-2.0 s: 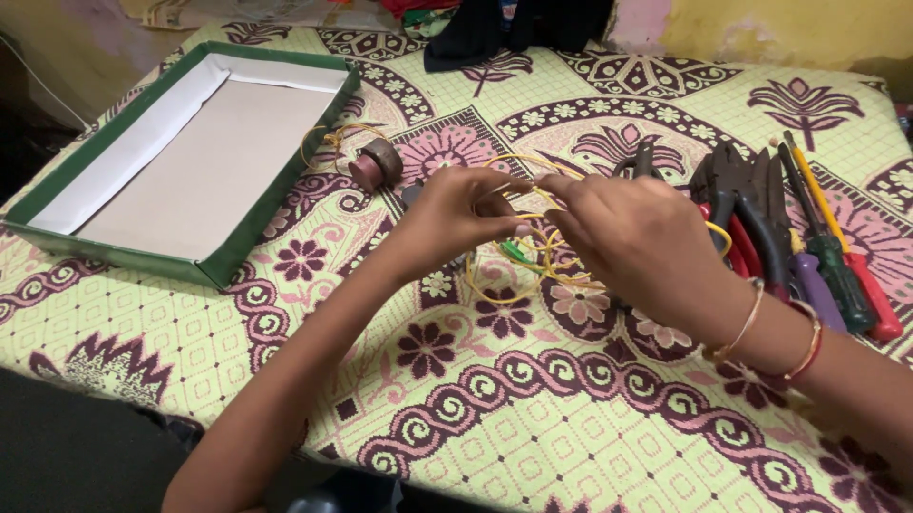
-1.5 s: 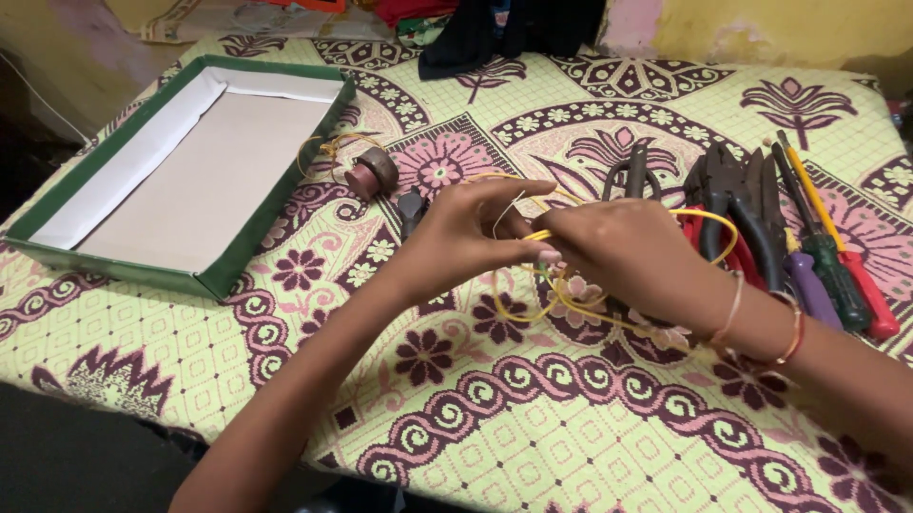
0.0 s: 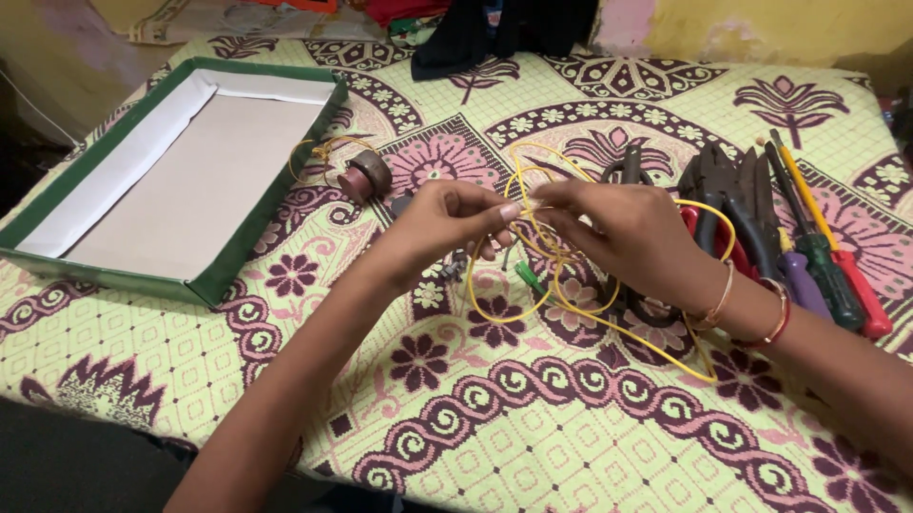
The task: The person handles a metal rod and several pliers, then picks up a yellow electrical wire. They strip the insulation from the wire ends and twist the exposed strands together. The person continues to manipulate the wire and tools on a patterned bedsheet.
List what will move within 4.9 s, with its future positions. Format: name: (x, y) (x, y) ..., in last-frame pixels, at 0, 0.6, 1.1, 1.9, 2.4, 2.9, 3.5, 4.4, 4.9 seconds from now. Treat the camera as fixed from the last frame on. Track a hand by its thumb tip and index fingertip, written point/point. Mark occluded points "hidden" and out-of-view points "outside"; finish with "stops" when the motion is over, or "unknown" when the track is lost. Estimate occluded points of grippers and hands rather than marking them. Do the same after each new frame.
left hand: (513, 212)/(516, 220) (539, 233)/(547, 223) (523, 220)/(527, 223) (521, 221)/(519, 232) (520, 206)/(522, 214) (524, 208)/(520, 221) (525, 221)/(537, 207) (521, 207)/(527, 216) (521, 202)/(531, 206)
right hand: (545, 225)/(539, 198) (548, 213)/(548, 202) (539, 234)/(535, 206) (543, 242)/(523, 201) (549, 234)/(526, 170) (542, 238)/(538, 208) (552, 215)/(544, 208) (544, 235)/(542, 210) (552, 228)/(554, 211)

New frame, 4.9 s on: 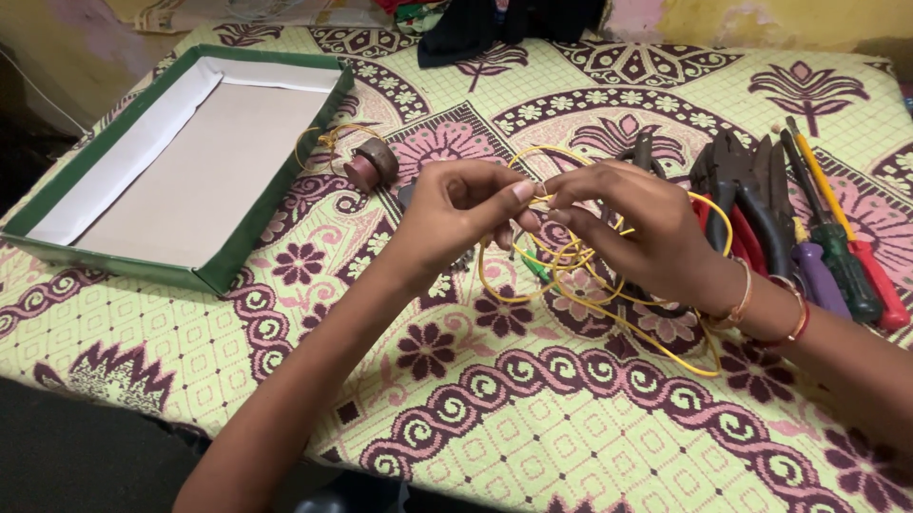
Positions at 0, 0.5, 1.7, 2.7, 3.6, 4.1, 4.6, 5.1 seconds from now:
left hand: (529, 191)/(539, 196) (532, 195)/(539, 187) (537, 195)/(543, 191) (508, 164)/(503, 178) (511, 182)/(521, 190) (528, 228)/(535, 206) (518, 180)/(519, 174) (495, 149)/(503, 158)
right hand: (560, 218)/(562, 200) (564, 209)/(562, 195) (559, 205)/(560, 190) (545, 228)/(532, 165) (559, 212)/(549, 195) (553, 218)/(558, 205) (531, 229)/(544, 213) (550, 210)/(538, 197)

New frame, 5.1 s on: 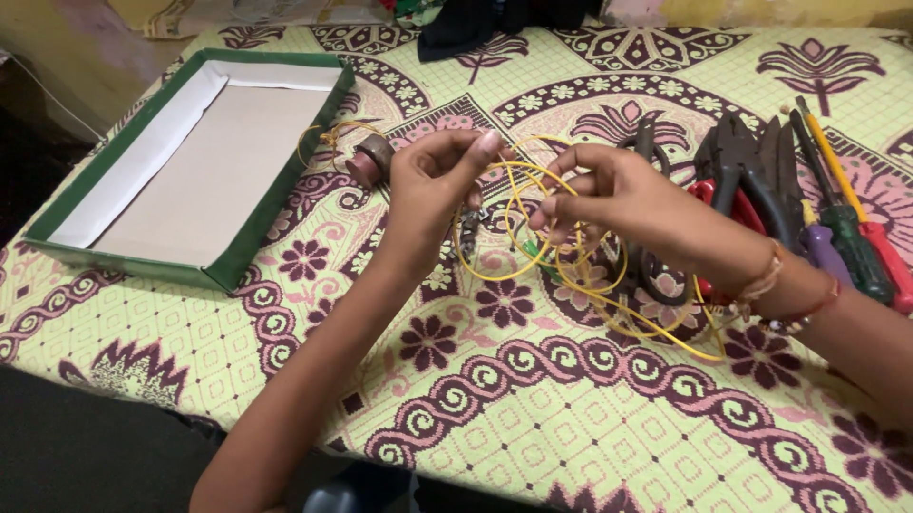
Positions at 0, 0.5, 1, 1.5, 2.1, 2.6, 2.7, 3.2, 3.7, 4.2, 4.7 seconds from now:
left hand: (490, 142)/(499, 150) (506, 162)/(511, 156) (486, 144)/(497, 147) (512, 166)/(511, 145) (488, 147)/(508, 156) (490, 143)/(510, 158) (493, 146)/(511, 158) (499, 151)/(510, 193) (501, 151)/(517, 200) (477, 139)/(472, 196) (485, 151)/(482, 211)
right hand: (546, 201)/(535, 188) (558, 174)/(543, 162) (561, 164)/(554, 137) (570, 161)/(552, 144) (588, 147)/(584, 97) (574, 156)/(564, 132) (580, 151)/(570, 129) (557, 182)/(541, 152) (559, 194)/(534, 161) (563, 172)/(537, 173) (548, 192)/(523, 187)

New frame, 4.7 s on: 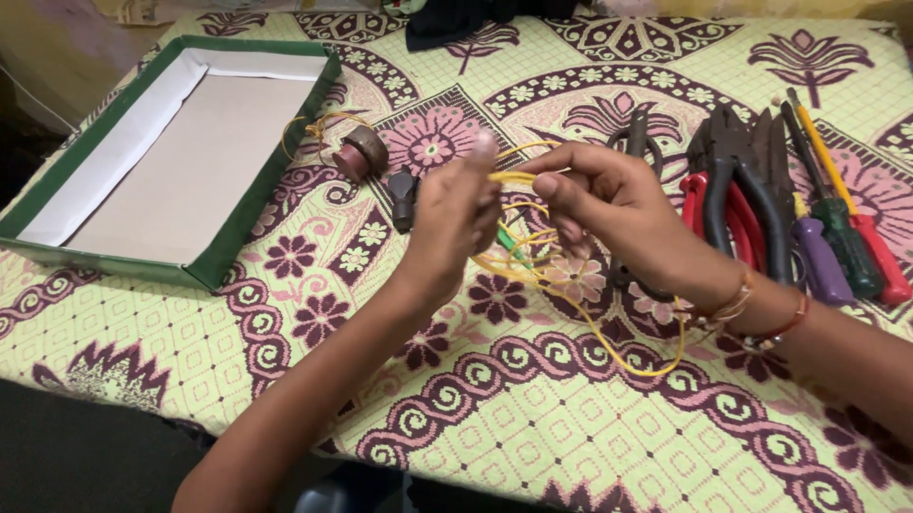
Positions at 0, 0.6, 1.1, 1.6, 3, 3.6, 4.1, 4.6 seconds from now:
left hand: (479, 142)/(476, 205) (496, 148)/(497, 214) (445, 135)/(472, 193) (477, 138)/(475, 199) (498, 149)/(492, 212) (407, 99)/(413, 167) (514, 157)/(496, 217) (496, 160)/(459, 220)
right hand: (545, 184)/(518, 180) (547, 190)/(527, 187) (556, 169)/(528, 152) (544, 186)/(529, 217) (537, 205)/(526, 186) (532, 204)/(518, 211) (536, 211)/(519, 206) (571, 157)/(564, 204)

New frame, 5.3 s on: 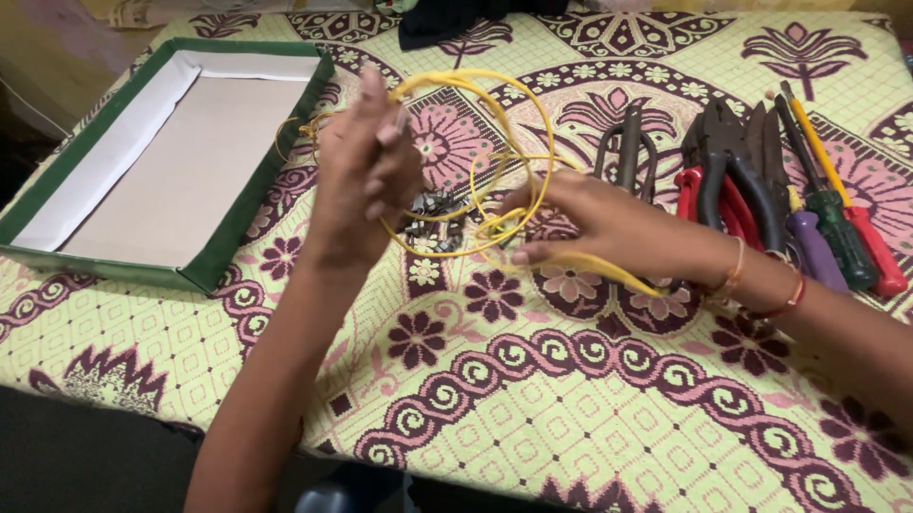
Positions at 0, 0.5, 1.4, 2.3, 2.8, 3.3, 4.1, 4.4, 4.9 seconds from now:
yellow electrical wire: (506, 214) (516, 214) (501, 215) (521, 204) (549, 189) (526, 238) (524, 239) (535, 213) (539, 212)
left hand: (369, 83)/(389, 154) (387, 83)/(399, 148) (328, 73)/(359, 133) (358, 82)/(382, 132) (418, 117)/(403, 176) (478, 157)/(469, 208) (471, 143)/(457, 204) (449, 132)/(428, 193) (431, 126)/(426, 188)
right hand: (521, 260)/(508, 212) (527, 279)/(510, 184) (527, 243)/(510, 222) (580, 147)/(590, 200) (677, 33)/(640, 95) (558, 196)/(510, 165) (564, 147)/(539, 185) (618, 107)/(637, 167) (628, 110)/(646, 166)

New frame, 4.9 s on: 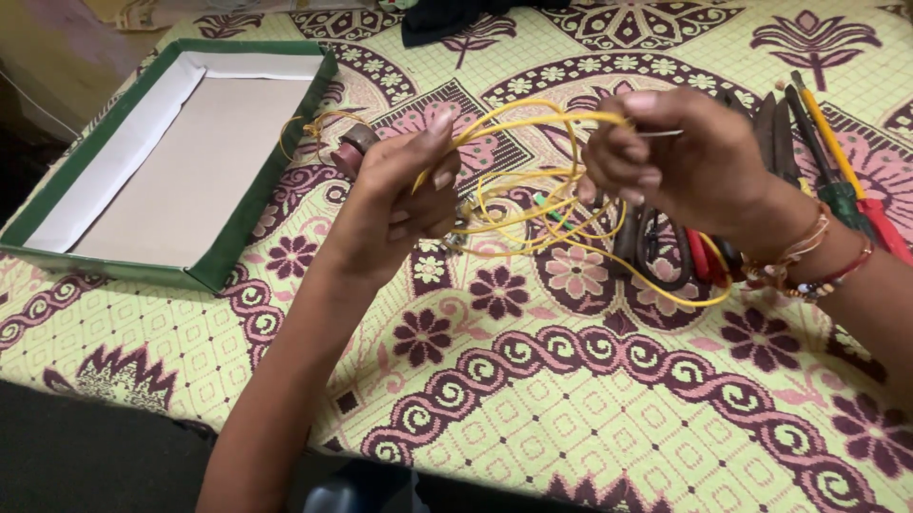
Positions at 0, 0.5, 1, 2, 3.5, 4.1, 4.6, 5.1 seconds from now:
yellow electrical wire: (545, 207) (542, 230) (559, 253) (570, 236) (571, 229) (571, 240) stops
left hand: (432, 120)/(428, 183) (468, 129)/(487, 138) (503, 166)/(527, 148) (473, 134)/(510, 151) (516, 168)/(524, 168) (516, 179)/(523, 178) (526, 197)/(530, 198) (526, 201)/(531, 198)
right hand: (636, 99)/(655, 157) (577, 160)/(581, 202) (595, 120)/(603, 181) (589, 139)/(555, 111) (580, 145)/(560, 91) (582, 177)/(576, 178) (573, 212)/(559, 204) (576, 202)/(574, 211)

